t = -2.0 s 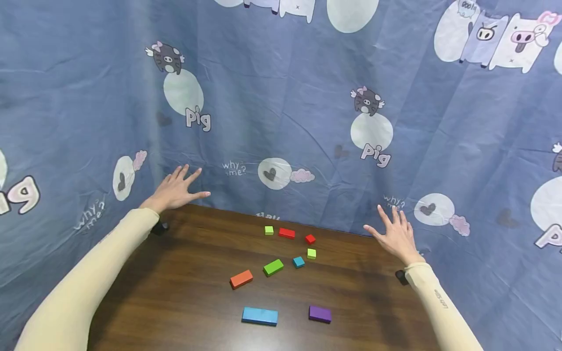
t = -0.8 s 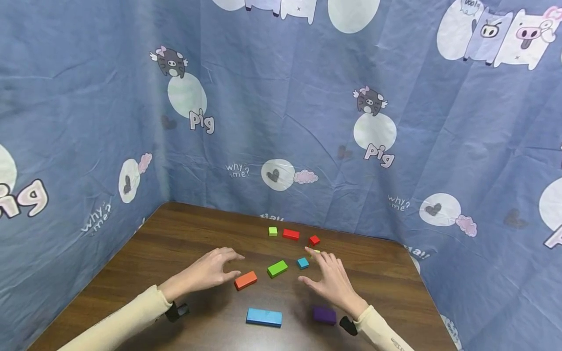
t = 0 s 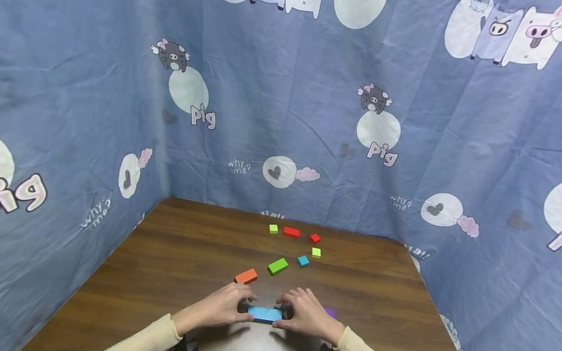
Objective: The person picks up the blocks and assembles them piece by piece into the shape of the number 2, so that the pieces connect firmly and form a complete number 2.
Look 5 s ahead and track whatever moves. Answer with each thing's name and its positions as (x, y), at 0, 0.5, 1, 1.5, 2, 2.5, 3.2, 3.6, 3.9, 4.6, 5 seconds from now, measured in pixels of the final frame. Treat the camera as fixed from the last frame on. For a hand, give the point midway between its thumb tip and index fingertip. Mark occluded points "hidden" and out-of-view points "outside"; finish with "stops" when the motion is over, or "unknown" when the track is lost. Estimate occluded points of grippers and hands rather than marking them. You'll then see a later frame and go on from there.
long light blue block: (265, 315) (266, 316) (268, 311) (271, 306) stops
left hand: (248, 308) (251, 313) (254, 310) (256, 303) (257, 299) stops
right hand: (267, 313) (269, 315) (271, 311) (273, 305) (274, 301) (274, 302) (289, 288) (311, 278) (321, 278) (323, 292) (318, 301)

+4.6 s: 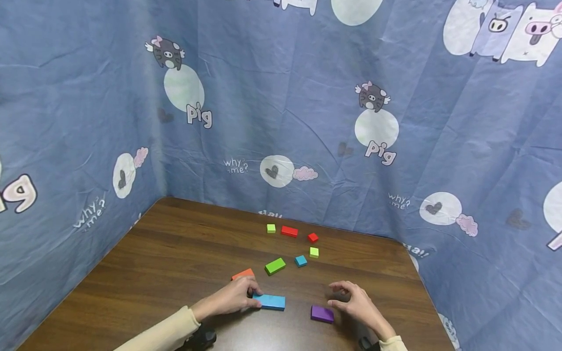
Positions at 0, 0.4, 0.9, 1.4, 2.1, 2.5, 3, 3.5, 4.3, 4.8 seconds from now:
purple block: (322, 314) (322, 314) (322, 313) (323, 312) (326, 309) (326, 307) (323, 304) (318, 304) (306, 303) (301, 303)
right hand: (320, 292) (316, 301) (313, 306) (314, 308) (318, 306) (318, 304) (314, 302) (310, 301) (298, 300) (292, 301)

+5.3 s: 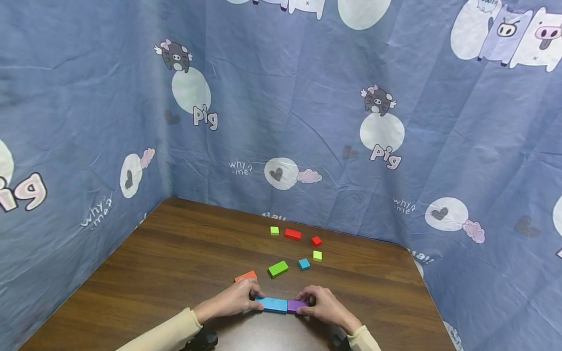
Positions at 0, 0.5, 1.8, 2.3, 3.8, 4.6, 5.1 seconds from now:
left hand: (257, 301) (257, 301) (257, 301) (257, 301) (245, 255) (237, 271) (237, 277)
right hand: (289, 304) (288, 304) (278, 304) stops

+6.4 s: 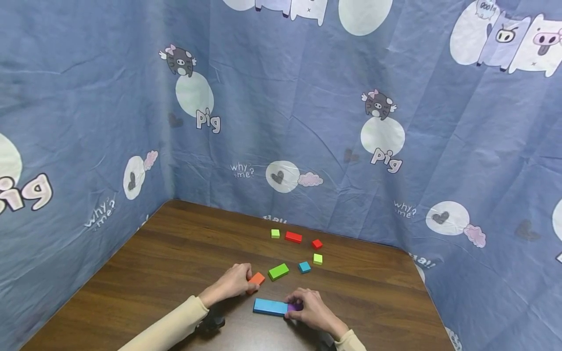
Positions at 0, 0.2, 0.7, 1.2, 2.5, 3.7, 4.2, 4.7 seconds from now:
right hand: (276, 307) (276, 307) (276, 307) (276, 307) (274, 306) (293, 274) (286, 264) (282, 262)

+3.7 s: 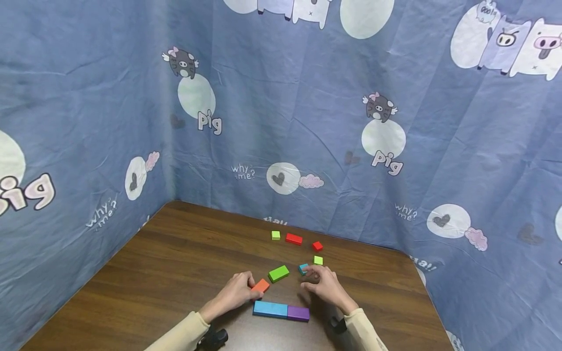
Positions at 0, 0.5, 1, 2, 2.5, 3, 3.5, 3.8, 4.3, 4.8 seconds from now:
right hand: (293, 275) (287, 266) (282, 264) (274, 270) (277, 270) (276, 269) (273, 269) (272, 270) (270, 271) (267, 272)

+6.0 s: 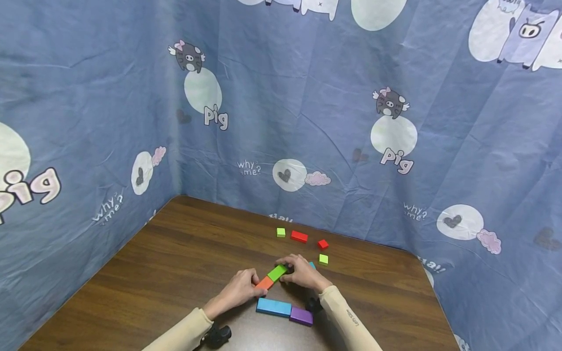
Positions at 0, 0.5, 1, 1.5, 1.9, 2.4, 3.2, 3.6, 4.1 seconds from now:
right hand: (270, 269) (273, 268) (281, 261) (294, 258) (301, 258) (301, 262) stops

